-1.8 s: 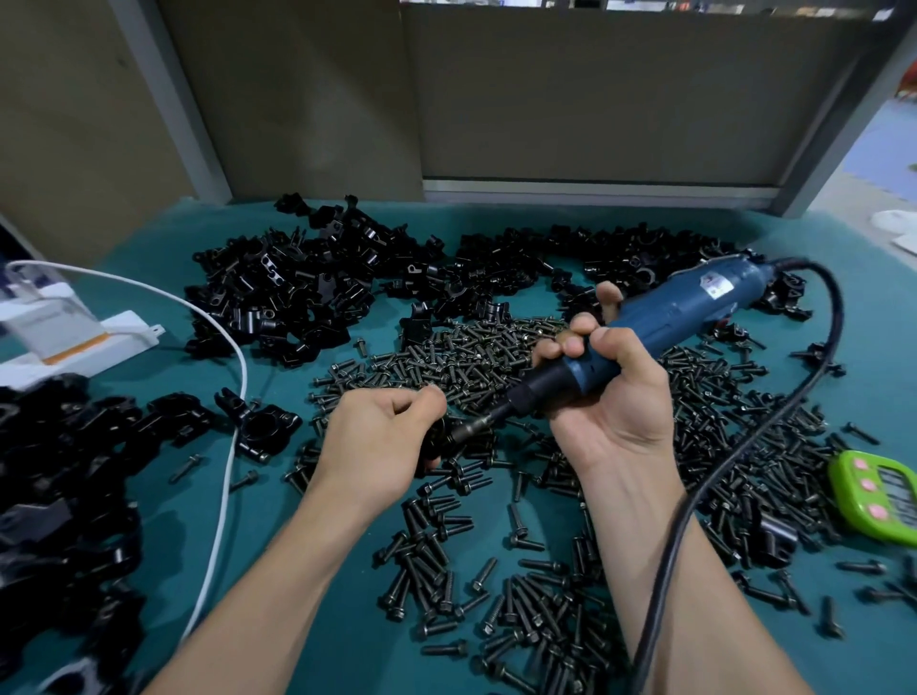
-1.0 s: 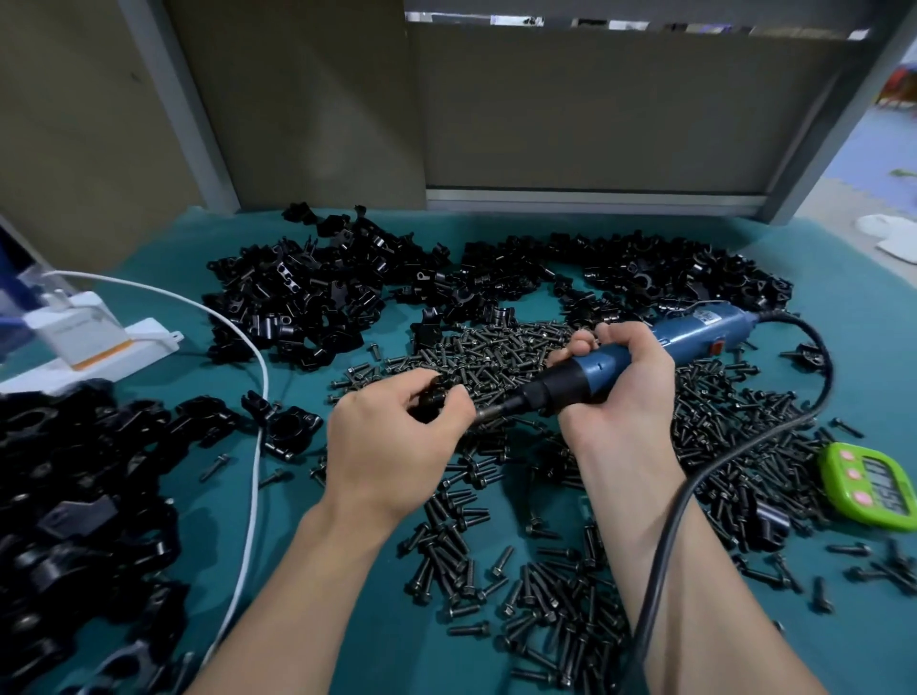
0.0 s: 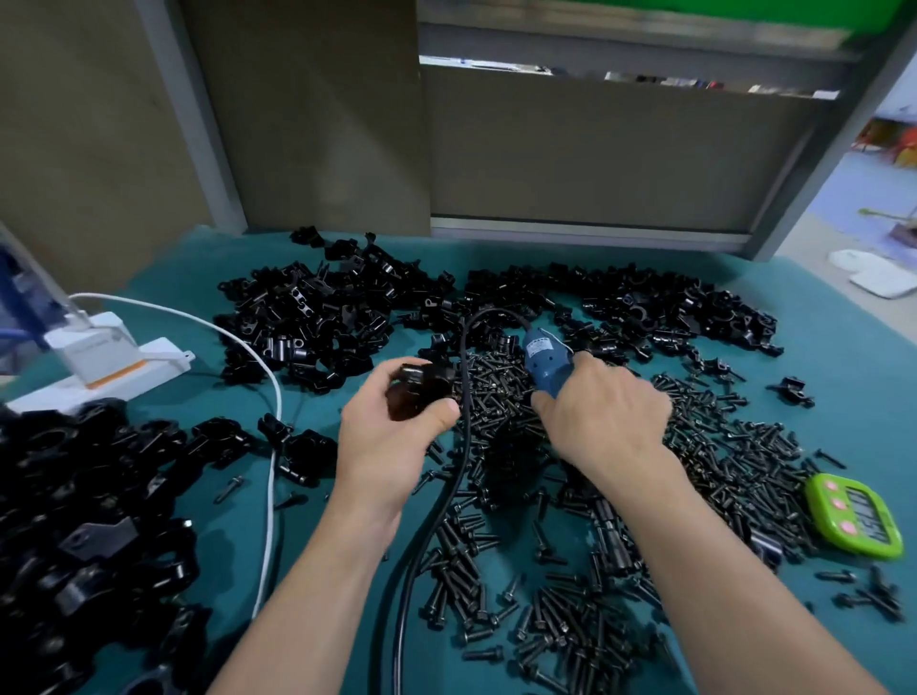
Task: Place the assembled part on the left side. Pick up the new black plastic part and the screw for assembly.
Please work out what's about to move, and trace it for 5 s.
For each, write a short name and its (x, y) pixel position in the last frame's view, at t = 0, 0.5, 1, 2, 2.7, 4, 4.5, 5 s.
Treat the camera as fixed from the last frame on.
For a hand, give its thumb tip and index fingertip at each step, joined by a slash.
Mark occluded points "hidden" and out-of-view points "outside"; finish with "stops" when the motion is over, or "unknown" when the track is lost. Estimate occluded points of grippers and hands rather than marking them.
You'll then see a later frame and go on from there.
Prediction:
black assembled clamp: (417, 390) (450, 393) (451, 401) (19, 494) hidden hidden hidden hidden
black plastic clamp body: hidden hidden hidden hidden hidden (457, 399) (464, 378) (475, 379)
left hand: (451, 408)/(439, 371) (445, 411)/(449, 348) (461, 420)/(454, 349) outside (387, 408)/(357, 332) (458, 386)/(466, 371) (461, 382)/(488, 384) (473, 389)/(482, 343)
right hand: (538, 381)/(580, 369) (454, 407)/(436, 372) (461, 397)/(441, 384) (36, 509)/outside (410, 360)/(395, 314) (470, 392)/(474, 352) (466, 388)/(455, 377) (471, 395)/(479, 405)

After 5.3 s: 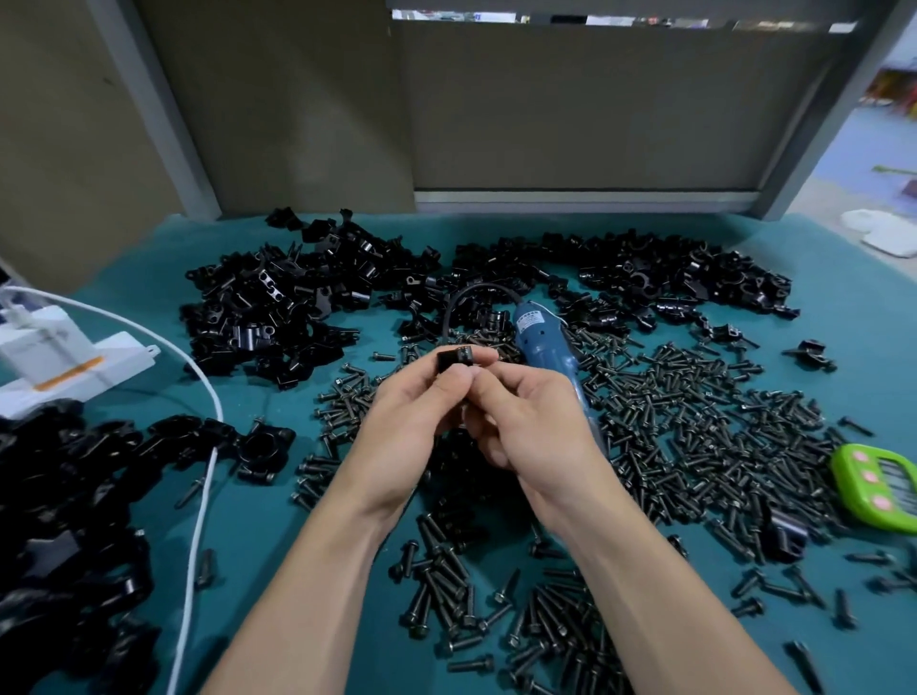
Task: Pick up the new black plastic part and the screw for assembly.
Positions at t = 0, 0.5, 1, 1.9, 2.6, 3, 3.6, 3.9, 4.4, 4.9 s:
black plastic clamp body: (454, 361) (473, 365) (466, 381) (472, 383) (479, 401) (482, 406) (490, 394) (487, 403) (497, 381) (441, 379)
black plastic clamp cap: hidden hidden hidden (521, 374) (502, 387) (502, 395) (506, 387) (504, 395) (512, 384) (457, 378)
left hand: (465, 369)/(499, 356) (469, 357)/(505, 356) (476, 385)/(504, 379) (498, 388)/(509, 350) (503, 427)/(509, 432) (490, 462)/(506, 443) (494, 429)/(524, 396) (496, 424)/(518, 386) (503, 374)/(522, 355) (438, 348)/(467, 357)
right hand: (467, 369)/(449, 394) (504, 336)/(520, 380) (616, 325)/(602, 324) (514, 391)/(517, 363) (518, 402)/(494, 365) (510, 413)/(488, 380) (491, 432)/(494, 375) (477, 430)/(482, 379) (480, 409)/(500, 379) (538, 434)/(530, 439)

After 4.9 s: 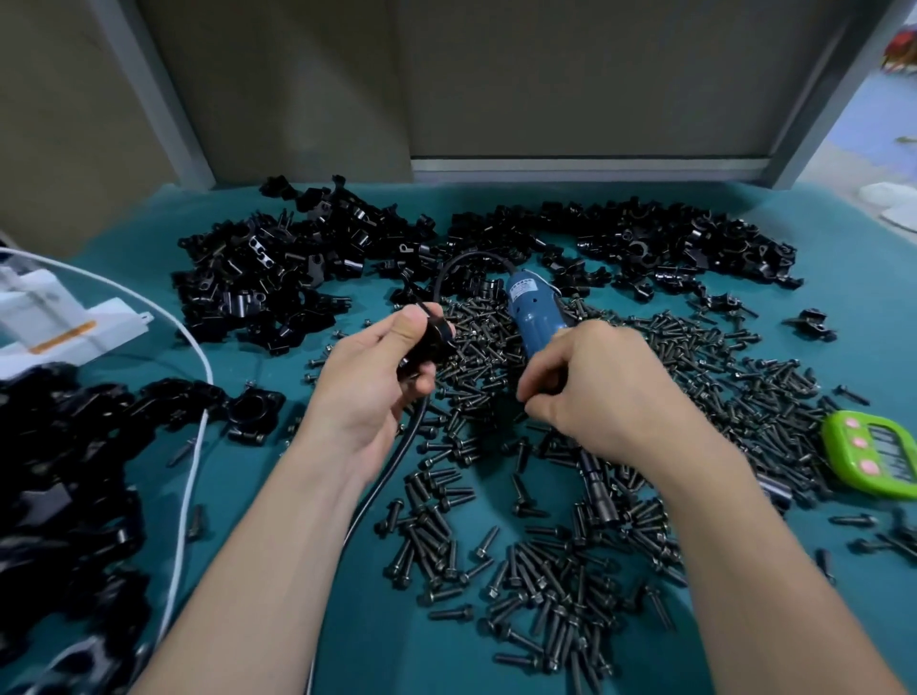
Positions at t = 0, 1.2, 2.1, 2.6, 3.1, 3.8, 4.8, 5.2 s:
black plastic clamp body: (426, 342) (456, 371) (457, 370) (459, 371) (464, 374) (478, 382) (466, 367) (470, 365)
black plastic clamp cap: (441, 341) (470, 372) (471, 370) (473, 372) (478, 375) (491, 380) (481, 357) (484, 355)
left hand: (422, 310)/(452, 321) (455, 342)/(477, 345) (456, 344)/(476, 345) (462, 344)/(479, 347) (469, 342)/(486, 343) (486, 359)/(508, 355) (491, 375)/(504, 345) (498, 363)/(513, 338)
right hand: (525, 400)/(516, 404) (627, 388)/(600, 382) (574, 421)/(565, 415) (586, 453)/(585, 424) (540, 392)/(532, 395) (512, 344)/(506, 338) (491, 338)/(500, 366) (493, 334)/(502, 366)

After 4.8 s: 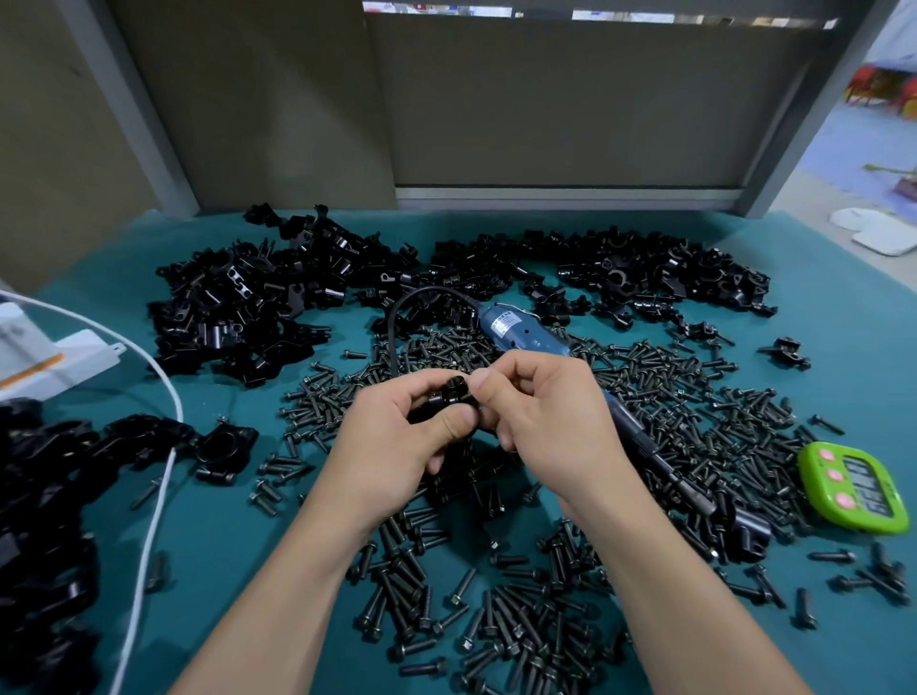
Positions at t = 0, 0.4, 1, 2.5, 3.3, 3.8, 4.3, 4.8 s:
left hand: (469, 409)/(481, 380) (475, 398)/(490, 371) (467, 399)/(488, 377) (467, 407)/(489, 381) (469, 411)/(486, 384) (472, 416)/(496, 393) (475, 404)/(496, 379) (472, 422)/(499, 379)
right hand: (468, 372)/(476, 401) (470, 368)/(478, 401) (465, 384)/(475, 392) (477, 372)/(492, 423) (486, 404)/(476, 400) (475, 382)/(495, 431) (480, 404)/(475, 398) (475, 377)/(493, 425)

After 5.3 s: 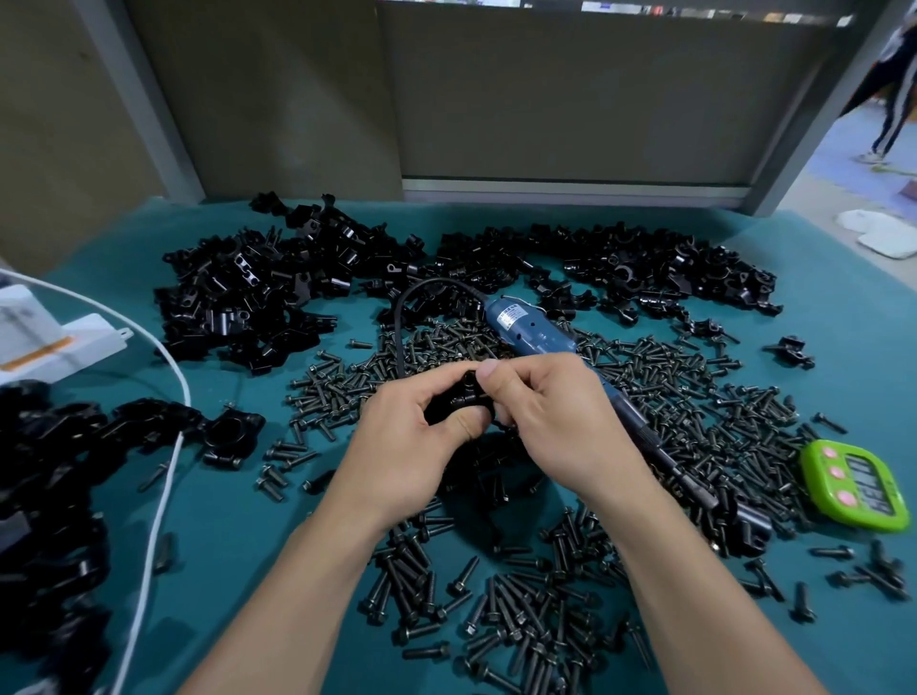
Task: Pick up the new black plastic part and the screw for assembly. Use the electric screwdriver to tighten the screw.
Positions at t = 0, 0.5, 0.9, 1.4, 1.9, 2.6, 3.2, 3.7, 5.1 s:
blue electric screwdriver: (562, 350) (562, 350) (562, 350) (562, 350) (570, 373) (667, 282) (681, 361) (671, 365) (666, 347)
black plastic clamp body: (457, 398) (448, 397) (448, 397) (449, 399) (440, 385) (350, 348) (452, 401) (470, 413) (450, 408)
black plastic clamp cap: (471, 390) (462, 388) (463, 387) (465, 391) (454, 380) (363, 344) (465, 395) (485, 406) (463, 399)
dark metal screw: hidden hidden hidden hidden (463, 380) (470, 391) (477, 401) (498, 412) (470, 402)
left hand: (485, 406)/(514, 361) (479, 405)/(501, 376) (486, 402)/(505, 370) (482, 409)/(510, 383) (457, 385)/(477, 372) (356, 343)/(374, 328) (468, 403)/(482, 397) (491, 421)/(499, 418) (471, 407)/(484, 404)
right hand: (481, 362)/(511, 422) (476, 376)/(482, 404) (476, 380)/(489, 410) (479, 381)/(503, 425) (552, 394)/(583, 333) (640, 314)/(655, 258) (654, 320)/(659, 326) (642, 327)/(651, 332) (622, 314)/(650, 312)

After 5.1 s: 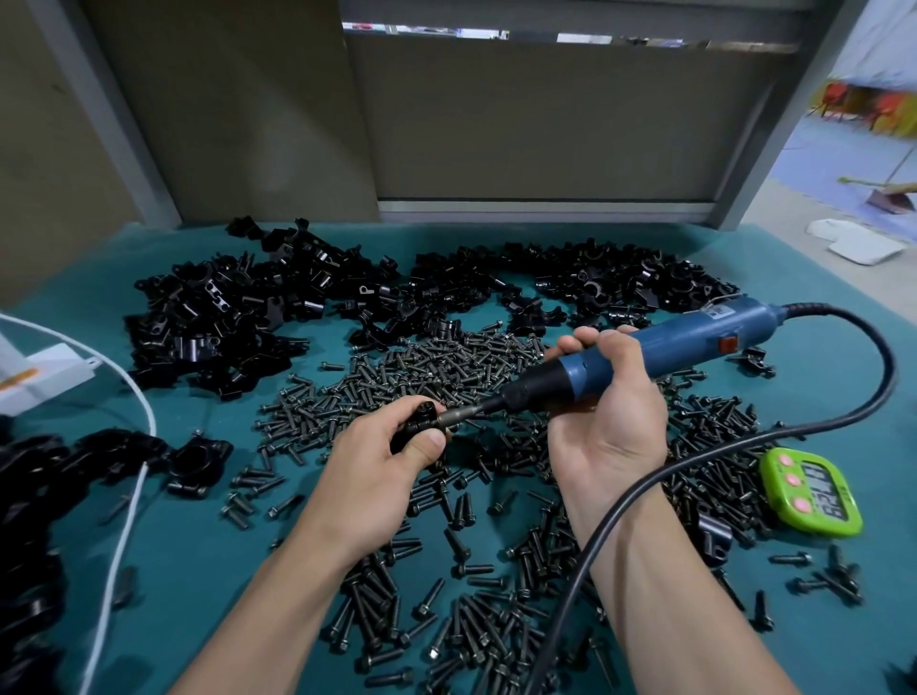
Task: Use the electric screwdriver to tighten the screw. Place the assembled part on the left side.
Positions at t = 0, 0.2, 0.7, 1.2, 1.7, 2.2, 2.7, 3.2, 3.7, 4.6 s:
blue electric screwdriver: (619, 364) (615, 364) (608, 367) (605, 368) (608, 357) (604, 360) (626, 368) (525, 372) (502, 382) (517, 376)
black plastic clamp body: (415, 428) (415, 427) (417, 434) (418, 434) (421, 439) (422, 441) (331, 389) (356, 381) (348, 386) (307, 380)
black plastic clamp cap: (428, 420) (426, 419) (429, 425) (430, 427) (429, 434) (431, 435) (341, 382) (369, 375) (362, 380) (318, 374)
left hand: (437, 428)/(449, 424) (436, 430)/(444, 430) (446, 438)/(446, 426) (446, 441)/(440, 439) (452, 455)/(435, 451) (459, 451)/(447, 414) (373, 395)/(355, 360) (388, 386)/(389, 372) (380, 388)/(376, 371) (339, 376)/(335, 372)
right hand: (580, 332)/(608, 329) (576, 333)/(601, 332) (571, 335)/(598, 333) (569, 335)/(596, 334) (569, 328)/(596, 315) (575, 340)/(588, 303) (597, 333)/(608, 327) (501, 346)/(560, 349) (518, 395)/(507, 403) (503, 454)/(464, 449)

